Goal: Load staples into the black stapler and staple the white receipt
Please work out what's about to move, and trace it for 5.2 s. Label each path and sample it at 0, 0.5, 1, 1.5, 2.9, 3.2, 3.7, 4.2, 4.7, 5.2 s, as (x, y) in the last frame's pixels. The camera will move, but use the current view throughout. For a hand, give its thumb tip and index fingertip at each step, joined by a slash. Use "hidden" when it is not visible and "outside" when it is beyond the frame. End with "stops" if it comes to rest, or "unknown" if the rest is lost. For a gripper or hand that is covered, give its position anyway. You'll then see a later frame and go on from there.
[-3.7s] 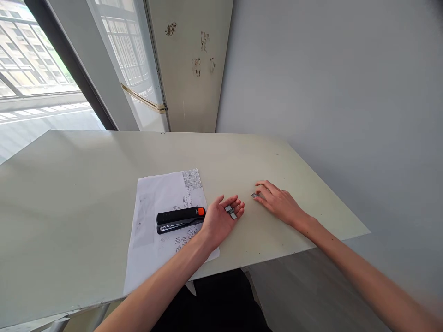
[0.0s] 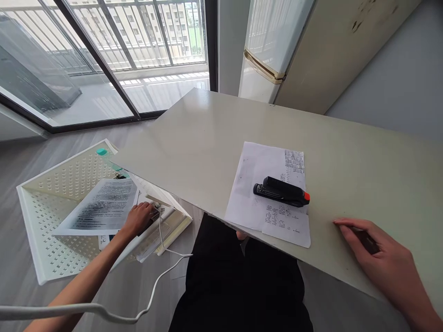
silver staple strip: hidden hidden hidden hidden (238, 160) (288, 147) (317, 146) (307, 140) (287, 125) (285, 126)
silver staple strip: hidden hidden hidden hidden (233, 163) (280, 151) (311, 151) (305, 142) (295, 126) (296, 127)
left hand: (153, 215)/(154, 214) (153, 214)/(154, 213) (154, 212)/(154, 214) (153, 214)/(153, 216) (239, 166)/(241, 161) (290, 152)/(286, 148) (323, 150)/(312, 146) (311, 136)/(303, 140) (288, 121)/(286, 124) (255, 125)/(249, 130)
right hand: (342, 230)/(338, 226) (342, 230)/(338, 226) (342, 231)/(338, 225) (342, 231)/(338, 226) (344, 223)/(336, 222) (347, 218)/(334, 217) (330, 156)/(321, 152) (317, 138)/(310, 142) (303, 124)/(301, 124) (320, 135)/(313, 138)

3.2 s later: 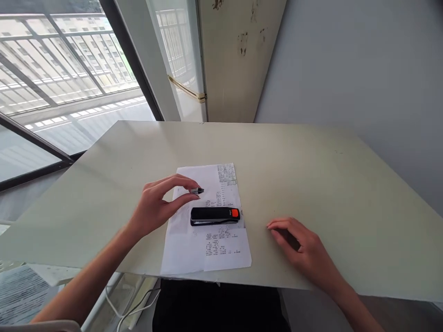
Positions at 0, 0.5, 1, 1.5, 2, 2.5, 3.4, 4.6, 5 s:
black stapler with orange button: (215, 216) (215, 216) (215, 216) (215, 216) (215, 216) (215, 216) (268, 183) (275, 184) (275, 183)
silver staple strip: (195, 191) (229, 177) (229, 165) (215, 151) stops
silver staple strip: (199, 190) (231, 177) (231, 164) (225, 148) stops
left hand: (198, 197)/(196, 191) (233, 179)/(227, 176) (230, 161)/(227, 163) (214, 146)/(215, 148) (181, 160)/(181, 164) (181, 193)/(184, 178) (226, 186)/(228, 182) (239, 184)/(237, 182) (216, 150)/(213, 147)
right hand: (275, 234)/(269, 234) (239, 183)/(237, 178) (233, 163)/(233, 164) (227, 146)/(227, 146) (240, 155)/(238, 157) (233, 215)/(230, 200) (287, 173)/(278, 174) (277, 185)/(277, 180) (277, 185)/(276, 180)

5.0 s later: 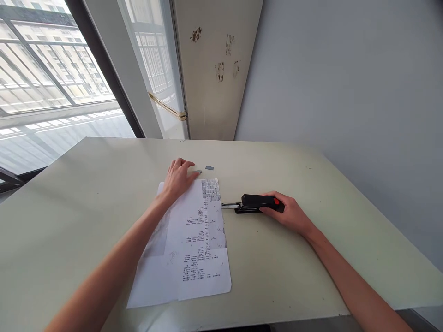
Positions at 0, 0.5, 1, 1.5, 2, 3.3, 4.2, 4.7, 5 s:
black stapler with orange button: (259, 203) (258, 203) (258, 203) (257, 202) (257, 202) (258, 203) (258, 203) (260, 209) (258, 212)
silver staple strip: (210, 168) (210, 168) (210, 168) (221, 170) (227, 189) (233, 202) (231, 204) (232, 217) (239, 220)
left hand: (199, 172)/(196, 169) (202, 168)/(203, 170) (206, 168)/(206, 166) (220, 172)/(219, 172) (226, 191)/(229, 188) (231, 203)/(231, 201) (232, 205)/(231, 204) (228, 217)/(227, 217) (238, 222)/(232, 220)

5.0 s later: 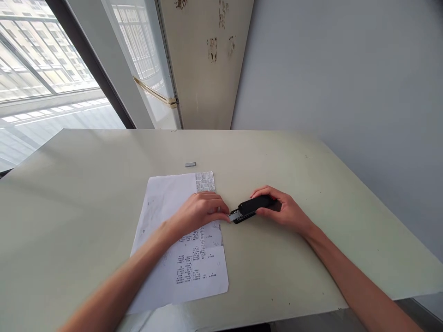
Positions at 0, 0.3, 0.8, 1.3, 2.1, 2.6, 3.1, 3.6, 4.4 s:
black stapler with orange button: (255, 207) (249, 212) (249, 212) (255, 206) (253, 209) (248, 210) (242, 211) stops
white paper receipt: (180, 240) (180, 240) (180, 240) (181, 246) (194, 273) (206, 262) (213, 269) (216, 271) (217, 272)
left hand: (233, 220)/(228, 217) (237, 219)/(230, 215) (209, 186)/(205, 182) (202, 185)/(191, 182) (219, 251)/(225, 230) (229, 248)/(237, 222) (232, 251)/(239, 225) stops
right hand: (254, 210)/(254, 201) (250, 215)/(250, 207) (249, 215)/(250, 207) (256, 207)/(257, 200) (247, 182)/(240, 183) (229, 184)/(227, 192) (226, 195)/(221, 190) (226, 195)/(224, 190) (225, 195)/(224, 188)

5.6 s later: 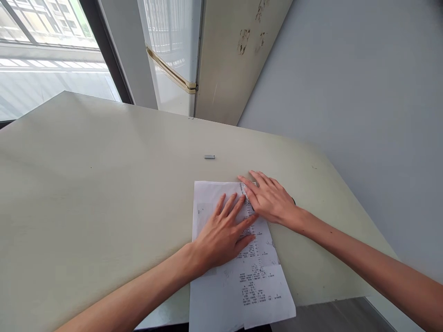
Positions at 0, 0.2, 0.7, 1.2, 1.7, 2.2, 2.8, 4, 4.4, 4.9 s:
black stapler with orange button: (269, 201) (273, 200) (274, 192) (278, 193) (251, 171) (247, 176) (246, 194) (245, 195) (250, 193) (249, 196)
white paper receipt: (237, 255) (236, 253) (227, 251) (242, 278) (315, 237) (311, 198) (314, 203) stops
left hand: (253, 236)/(258, 215) (252, 235)/(258, 214) (245, 235)/(251, 216) (272, 199)/(274, 186) (256, 176)/(246, 166) (243, 184)/(232, 171) (229, 196)/(225, 180) (198, 163)/(202, 170) (204, 164)/(217, 176) (206, 176)/(214, 179)
right hand: (247, 189)/(239, 178) (246, 188)/(237, 175) (278, 209)/(268, 193) (279, 291)/(266, 258) (338, 251)/(326, 224) (302, 198)/(298, 185) (267, 182)/(255, 179) (250, 195)/(246, 188) (254, 195)/(247, 191) (257, 191)/(244, 192)

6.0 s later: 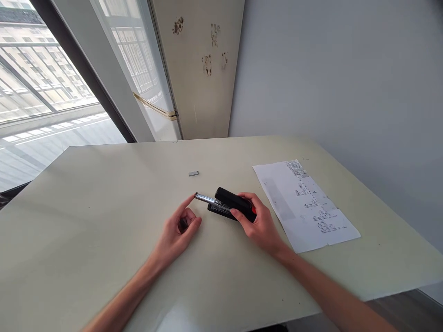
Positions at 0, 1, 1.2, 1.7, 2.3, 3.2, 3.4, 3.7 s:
black stapler with orange button: (232, 205) (229, 213) (230, 211) (231, 213) (231, 213) (231, 216) stops
silver staple strip: hidden (191, 211) (192, 206) (198, 211) (195, 209) (208, 212) stops
left hand: (199, 216)/(197, 196) (192, 209)/(193, 212) (191, 207)/(192, 209) (197, 212)/(195, 215) (193, 209)/(192, 214) (202, 226)/(204, 206) (202, 228)/(204, 206) (203, 230)/(207, 207)
right hand: (234, 210)/(236, 200) (231, 220)/(232, 209) (232, 218)/(234, 206) (234, 219)/(235, 208) (233, 218)/(235, 208) (232, 221)/(234, 211) stops

